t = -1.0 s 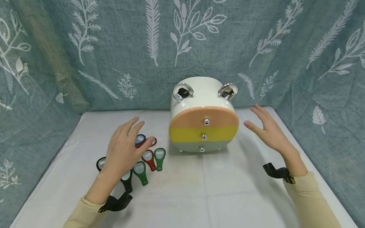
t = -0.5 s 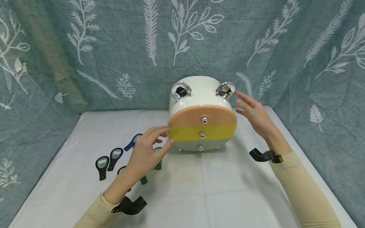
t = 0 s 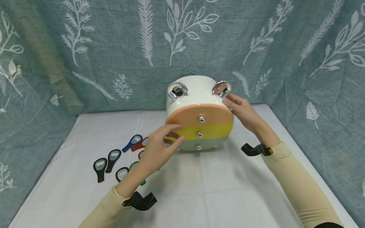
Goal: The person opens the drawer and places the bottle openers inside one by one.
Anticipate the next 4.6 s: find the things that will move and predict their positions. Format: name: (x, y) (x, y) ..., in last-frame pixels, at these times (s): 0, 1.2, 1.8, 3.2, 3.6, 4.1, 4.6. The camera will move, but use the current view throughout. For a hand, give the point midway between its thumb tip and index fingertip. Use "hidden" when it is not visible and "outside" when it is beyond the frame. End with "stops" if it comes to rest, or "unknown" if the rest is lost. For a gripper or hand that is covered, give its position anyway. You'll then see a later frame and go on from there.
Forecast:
orange drawer with silver knob: (200, 115) (202, 114) (202, 115) (203, 121) (204, 125) (204, 132) (204, 132)
left hand: (177, 132) (196, 119) (197, 118) (200, 127) (201, 134) (203, 142) (201, 142)

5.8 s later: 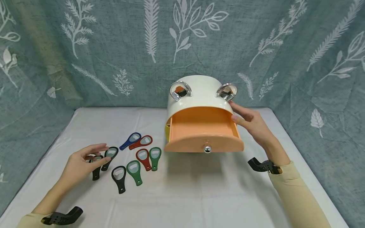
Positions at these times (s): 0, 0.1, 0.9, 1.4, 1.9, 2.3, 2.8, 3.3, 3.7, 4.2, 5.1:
blue bottle opener: (131, 141) (131, 141) (131, 141) (131, 141) (131, 140) (131, 140) (131, 140) (132, 144) (131, 140) (130, 132) (172, 118)
left hand: (105, 149) (106, 148) (119, 140) (121, 141) (120, 141) (120, 141) (121, 142) (122, 144) (120, 142) (117, 132) (155, 118)

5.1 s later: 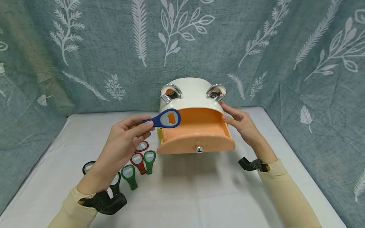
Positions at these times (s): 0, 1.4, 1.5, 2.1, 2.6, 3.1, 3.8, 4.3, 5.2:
blue bottle opener: (163, 120) (197, 131) stops
left hand: (146, 121) (136, 127) (129, 136) (117, 145) (115, 149) (120, 151) (122, 150) (122, 152) (122, 154)

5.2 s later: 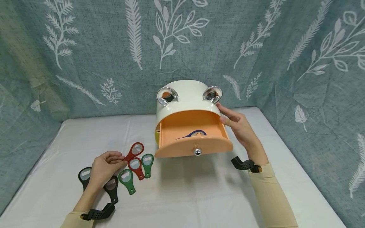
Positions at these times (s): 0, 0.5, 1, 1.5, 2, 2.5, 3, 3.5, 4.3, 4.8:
red bottle opener: (134, 152) (133, 151) (129, 149) (124, 141) (126, 130) (159, 121) (184, 120) (191, 131) stops
left hand: (120, 157) (120, 157) (116, 154) (111, 147) (111, 139) (139, 130) (166, 126) (164, 120) (115, 144) (100, 152)

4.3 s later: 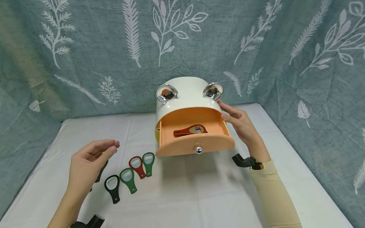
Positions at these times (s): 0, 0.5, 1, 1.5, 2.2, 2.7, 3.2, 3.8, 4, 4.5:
black bottle opener: (101, 172) (101, 172) (101, 172) (101, 172) (101, 167) (101, 167) (100, 167) (106, 169) (107, 169) (111, 170)
left hand: (111, 144) (97, 153) (91, 159) (95, 161) (97, 161) (96, 161) (90, 161) (98, 162) (100, 164) (105, 166)

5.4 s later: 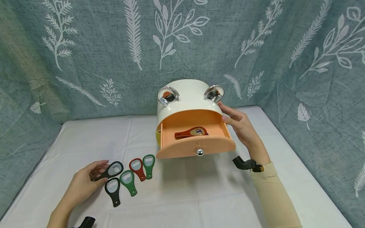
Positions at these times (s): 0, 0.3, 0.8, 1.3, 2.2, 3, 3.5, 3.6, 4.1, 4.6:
black bottle opener: (110, 172) (110, 171) (109, 169) (106, 165) (104, 157) (128, 133) (170, 125) (176, 125) (193, 127) (198, 135)
left hand: (104, 168) (105, 170) (105, 168) (99, 164) (93, 159) (114, 136) (153, 126) (160, 126) (177, 125) (173, 134)

